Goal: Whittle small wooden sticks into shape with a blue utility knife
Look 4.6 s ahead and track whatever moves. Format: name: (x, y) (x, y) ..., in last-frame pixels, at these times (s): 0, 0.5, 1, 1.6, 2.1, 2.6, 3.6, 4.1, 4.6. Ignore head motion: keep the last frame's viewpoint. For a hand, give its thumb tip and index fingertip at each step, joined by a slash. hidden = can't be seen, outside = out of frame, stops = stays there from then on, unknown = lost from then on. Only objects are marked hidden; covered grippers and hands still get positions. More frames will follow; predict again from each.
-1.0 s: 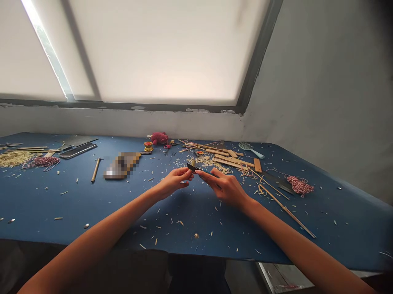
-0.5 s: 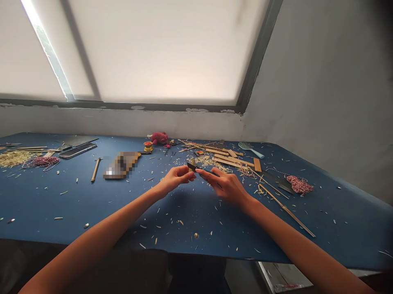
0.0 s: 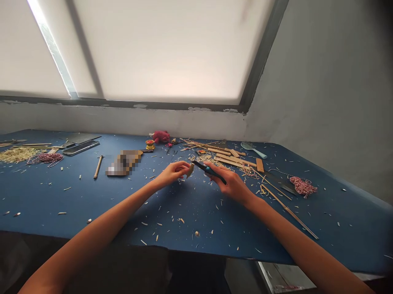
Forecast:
blue utility knife: (209, 171) (207, 175) (207, 175) (200, 176) (200, 177) (204, 176) (199, 175) (199, 173) (197, 175)
short tapered wooden piece: (190, 170) (190, 176) (190, 177) (187, 178) stops
left hand: (191, 170)/(192, 170) (190, 176)/(190, 178) (191, 176)/(190, 179) (187, 167)/(189, 167) (188, 168)/(190, 171) (188, 168)/(190, 172) (183, 167)/(185, 170) (184, 169)/(186, 172) (181, 169)/(184, 172)
right hand: (211, 177)/(205, 163) (208, 179)/(207, 175) (207, 179)/(207, 176) (202, 180)/(203, 179) (201, 181)/(203, 179) (205, 181)/(207, 180) (201, 180)/(204, 179) (206, 176)/(207, 175) (201, 179)/(202, 178)

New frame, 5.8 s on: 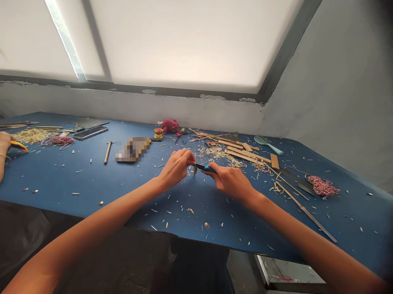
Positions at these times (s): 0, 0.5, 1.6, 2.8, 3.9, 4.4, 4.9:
blue utility knife: (208, 169) (212, 173) (245, 160) (227, 168) (237, 161) (231, 159) (222, 163)
short tapered wooden piece: (195, 170) (198, 172) (231, 172) hidden (228, 171) (222, 167) (197, 163)
thin wooden sliver: hidden hidden (207, 198) (211, 173) hidden hidden hidden
left hand: (190, 161)/(193, 163) (194, 165)/(196, 168) (211, 208)/(204, 198) (210, 176)/(210, 175) (205, 171)/(206, 169) (207, 173)/(207, 171) (205, 168)/(210, 167)
right hand: (209, 172)/(210, 172) (213, 177)/(214, 176) (232, 161)/(236, 158) (215, 171)/(217, 169) (231, 167)/(229, 164) (221, 164)/(218, 159) (211, 162)/(206, 154)

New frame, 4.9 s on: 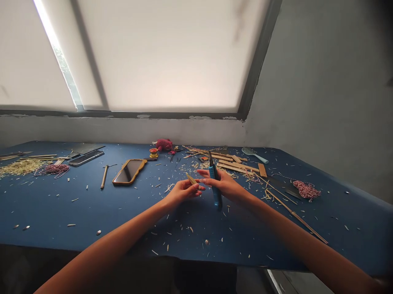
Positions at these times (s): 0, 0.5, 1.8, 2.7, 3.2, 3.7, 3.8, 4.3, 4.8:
blue utility knife: (214, 178) (209, 178) (211, 187) (261, 161) (214, 171) (205, 177) (221, 169) (202, 177) (216, 160)
short tapered wooden piece: (192, 180) (193, 178) (195, 179) (165, 189) (200, 170) (195, 172) (197, 168) (192, 170) (191, 164)
left hand: (200, 184)/(204, 183) (198, 182)/(202, 187) (199, 184)/(203, 189) (172, 186)/(172, 195) (203, 172)/(206, 179) (199, 174)/(200, 182) (198, 172)/(199, 179) (192, 173)/(193, 179) (190, 169)/(192, 175)
right hand: (204, 178)/(200, 171) (213, 181)/(207, 171) (213, 193)/(205, 178) (252, 162)/(249, 151) (220, 178)/(213, 163) (212, 181)/(208, 168) (221, 174)/(218, 164) (204, 183)/(199, 168) (217, 167)/(214, 153)

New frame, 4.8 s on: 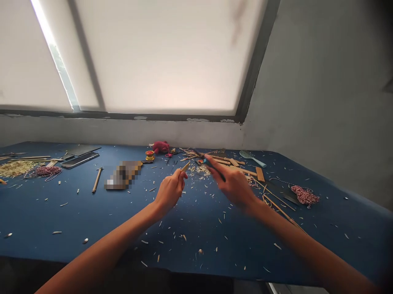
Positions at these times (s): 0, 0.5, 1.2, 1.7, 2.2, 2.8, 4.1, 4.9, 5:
blue utility knife: (211, 165) (190, 174) (191, 180) (196, 183) (228, 163) (202, 176) (198, 185) (241, 162) (220, 170)
short tapered wooden piece: (185, 168) (180, 169) (181, 175) (185, 175) (181, 170) (187, 172) (185, 182) (184, 176) (184, 175)
right hand: (212, 173)/(208, 157) (192, 179)/(187, 165) (198, 181)/(193, 168) (200, 190)/(194, 173) (228, 165)/(226, 154) (206, 183)/(200, 167) (202, 194)/(196, 177) (241, 167)/(240, 155) (227, 175)/(225, 161)

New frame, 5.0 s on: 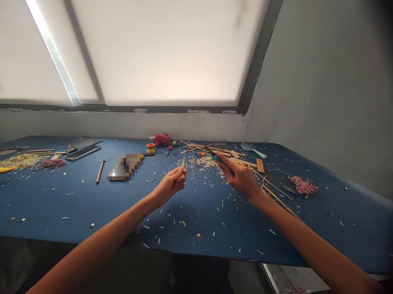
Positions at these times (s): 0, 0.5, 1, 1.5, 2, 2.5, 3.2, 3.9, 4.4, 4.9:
blue utility knife: (219, 160) (202, 176) (205, 181) (227, 154) (218, 163) (197, 185) (202, 160) (226, 154) (203, 171) (203, 169)
short tapered wooden piece: (183, 165) (189, 172) (192, 175) (188, 171) (195, 185) (185, 177) (182, 175) (194, 170) (191, 168) (191, 166)
left hand: (183, 167)/(185, 175) (191, 177)/(194, 186) (192, 178)/(196, 184) (192, 179)/(194, 186) (193, 188)/(194, 195) (187, 181)/(190, 189) (183, 178)/(186, 185) (194, 172)/(198, 178) (194, 169)/(197, 173) (193, 165)/(196, 173)
right hand: (226, 164)/(224, 150) (211, 177)/(205, 164) (213, 188)/(205, 171) (229, 157)/(227, 146) (221, 168)/(218, 156) (205, 193)/(196, 176) (207, 168)/(201, 152) (228, 161)/(225, 147) (206, 178)/(201, 165) (205, 175)/(199, 162)

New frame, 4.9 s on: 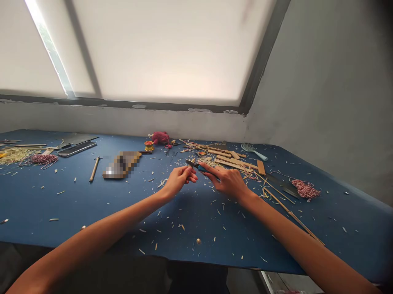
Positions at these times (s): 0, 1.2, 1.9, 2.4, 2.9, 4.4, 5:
blue utility knife: (204, 169) (224, 153) (204, 181) (222, 156) (216, 171) (206, 185) (219, 168)
short tapered wooden piece: (192, 167) (202, 180) (192, 167) (196, 173) (200, 179) (194, 175) (196, 181)
left hand: (194, 165)/(197, 174) (199, 179)/(196, 189) (190, 178)/(186, 178) (197, 179)/(200, 185) (196, 176)/(204, 178) (196, 180)/(198, 184) (198, 182)/(200, 183)
right hand: (206, 175)/(200, 162) (227, 157)/(226, 146) (211, 188)/(202, 170) (228, 162)/(225, 149) (221, 179)/(215, 162) (214, 193)/(204, 178) (223, 175)/(218, 160)

